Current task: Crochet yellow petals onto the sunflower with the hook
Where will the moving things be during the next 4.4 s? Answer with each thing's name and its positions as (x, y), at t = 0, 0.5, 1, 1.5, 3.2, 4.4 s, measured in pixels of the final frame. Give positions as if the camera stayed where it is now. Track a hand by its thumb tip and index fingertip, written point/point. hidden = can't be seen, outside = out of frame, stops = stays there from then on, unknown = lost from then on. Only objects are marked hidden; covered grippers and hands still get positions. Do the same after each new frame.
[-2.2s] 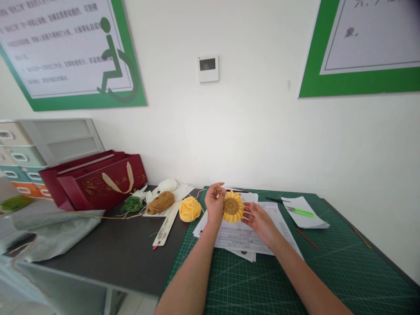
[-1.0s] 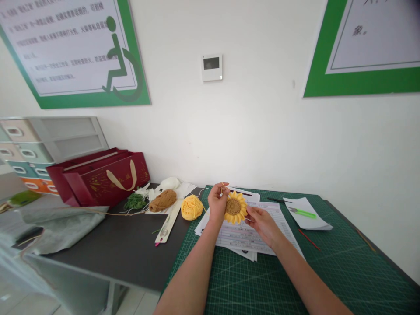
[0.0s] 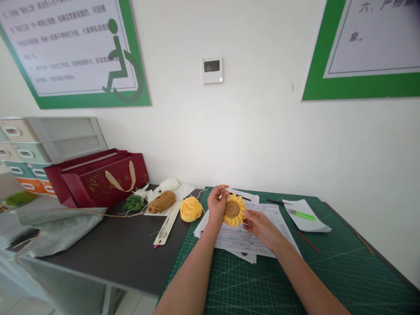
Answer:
crocheted sunflower: (234, 211) (236, 213) (236, 212) (235, 213) (240, 218) (242, 221)
right hand: (243, 212)/(238, 210) (241, 213)/(238, 212) (243, 213)/(239, 211) (245, 209)/(244, 213) (247, 208)/(243, 205) (247, 206)/(244, 203)

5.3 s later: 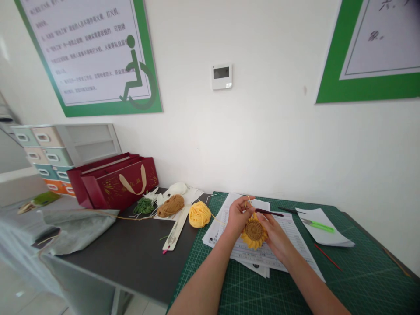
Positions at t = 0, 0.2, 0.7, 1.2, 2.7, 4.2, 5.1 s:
crocheted sunflower: (254, 231) (258, 233) (260, 230) (263, 231) (265, 237) (282, 237) (288, 238)
dark-handled crochet hook: (268, 212) (275, 215) (279, 214) (282, 212) (287, 214) (281, 212) (283, 211)
left hand: (254, 204)/(254, 198) (257, 205)/(257, 200) (254, 203)/(256, 200) (254, 203)/(258, 200) (265, 229)/(262, 211) (247, 202)/(246, 193) (223, 192)/(225, 183)
right hand: (258, 212)/(254, 212) (259, 213)/(259, 211) (264, 210)/(263, 210) (264, 210)/(263, 207) (267, 211)/(265, 211) (274, 212)/(273, 217) (280, 212)/(278, 216)

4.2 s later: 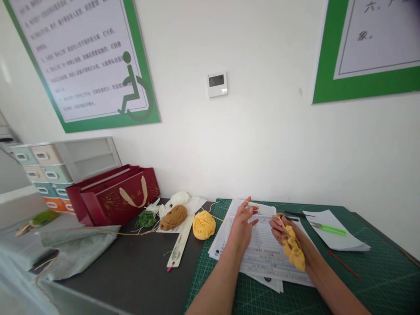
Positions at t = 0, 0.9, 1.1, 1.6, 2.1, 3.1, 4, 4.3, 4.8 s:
crocheted sunflower: (293, 246) (299, 247) (301, 246) (311, 251) (316, 253) (310, 255) (309, 252) (313, 247) (308, 247)
dark-handled crochet hook: (289, 218) (291, 217) (290, 217) (295, 219) (297, 220) (294, 219) stops
yellow yarn ball: (204, 225) (204, 225) (204, 225) (204, 225) (199, 224) (210, 237) (197, 231) stops
left hand: (252, 209)/(250, 199) (226, 200)/(228, 191) (231, 204)/(233, 188) (231, 202)/(232, 191) (215, 196)/(216, 192) (239, 205)/(242, 205) (241, 205)/(243, 203) (236, 205)/(234, 202) (235, 205)/(232, 202)
right hand: (282, 218)/(281, 224) (288, 218)/(286, 222) (288, 217)/(287, 222) (295, 218)/(295, 223) (300, 220)/(298, 223) (292, 222)/(292, 225) (290, 220)/(289, 224) (296, 214)/(294, 218) (291, 215)/(291, 221)

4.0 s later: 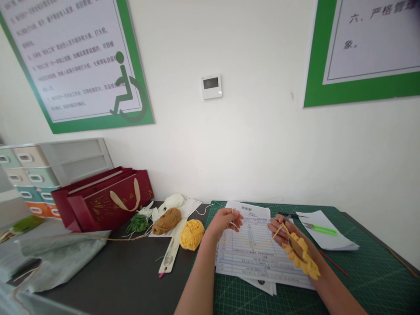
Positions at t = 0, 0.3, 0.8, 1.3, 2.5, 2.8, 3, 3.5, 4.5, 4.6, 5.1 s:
crocheted sunflower: (301, 253) (305, 247) (301, 248) (289, 245) (278, 248) (277, 247) (278, 249) (279, 249) (272, 248) stops
left hand: (236, 207)/(238, 204) (231, 206)/(228, 203) (229, 207)/(227, 204) (254, 226)/(256, 211) (230, 207)/(228, 200) (228, 221)/(228, 198) (220, 217)/(223, 200) (228, 227)/(235, 203) (269, 236)/(265, 214) (272, 235)/(265, 217) (271, 231)/(264, 226)
right hand: (283, 221)/(282, 225) (289, 215)/(287, 219) (284, 216)/(284, 221) (277, 217)/(274, 219) (271, 219)/(268, 218) stops

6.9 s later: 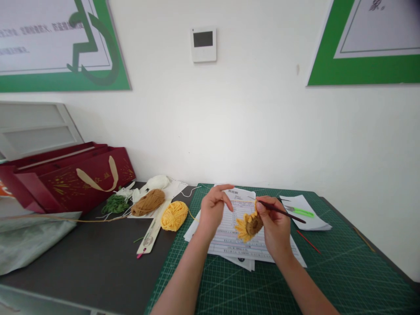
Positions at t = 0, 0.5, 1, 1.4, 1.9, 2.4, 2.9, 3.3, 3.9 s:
crocheted sunflower: (250, 226) (249, 213) (251, 218) (251, 224) (248, 227) (246, 227) (244, 227) (244, 230) (243, 235)
left hand: (228, 203)/(228, 206) (262, 220)/(246, 184) (263, 214)/(242, 185) (258, 224)/(244, 184) (254, 226)/(249, 188) (254, 224)/(248, 187) (252, 223)/(249, 190) (258, 217)/(246, 189) (256, 219)/(249, 191)
right hand: (257, 203)/(257, 202) (263, 201)/(263, 199) (262, 200)/(262, 199) (265, 200)/(259, 203) (263, 203)/(262, 204) (264, 204)/(262, 205) (256, 210)/(257, 209) (254, 209)/(258, 210) (257, 212)/(259, 211)

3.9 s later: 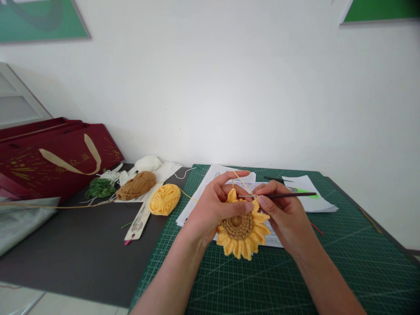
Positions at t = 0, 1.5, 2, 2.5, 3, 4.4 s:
dark-handled crochet hook: (284, 195) (282, 193) (286, 194) (290, 197) (289, 196) (294, 191)
right hand: (258, 199)/(261, 198) (260, 194)/(258, 195) (265, 191)/(261, 192) (264, 192)/(262, 192) (264, 193)/(262, 191) (274, 192)/(270, 193)

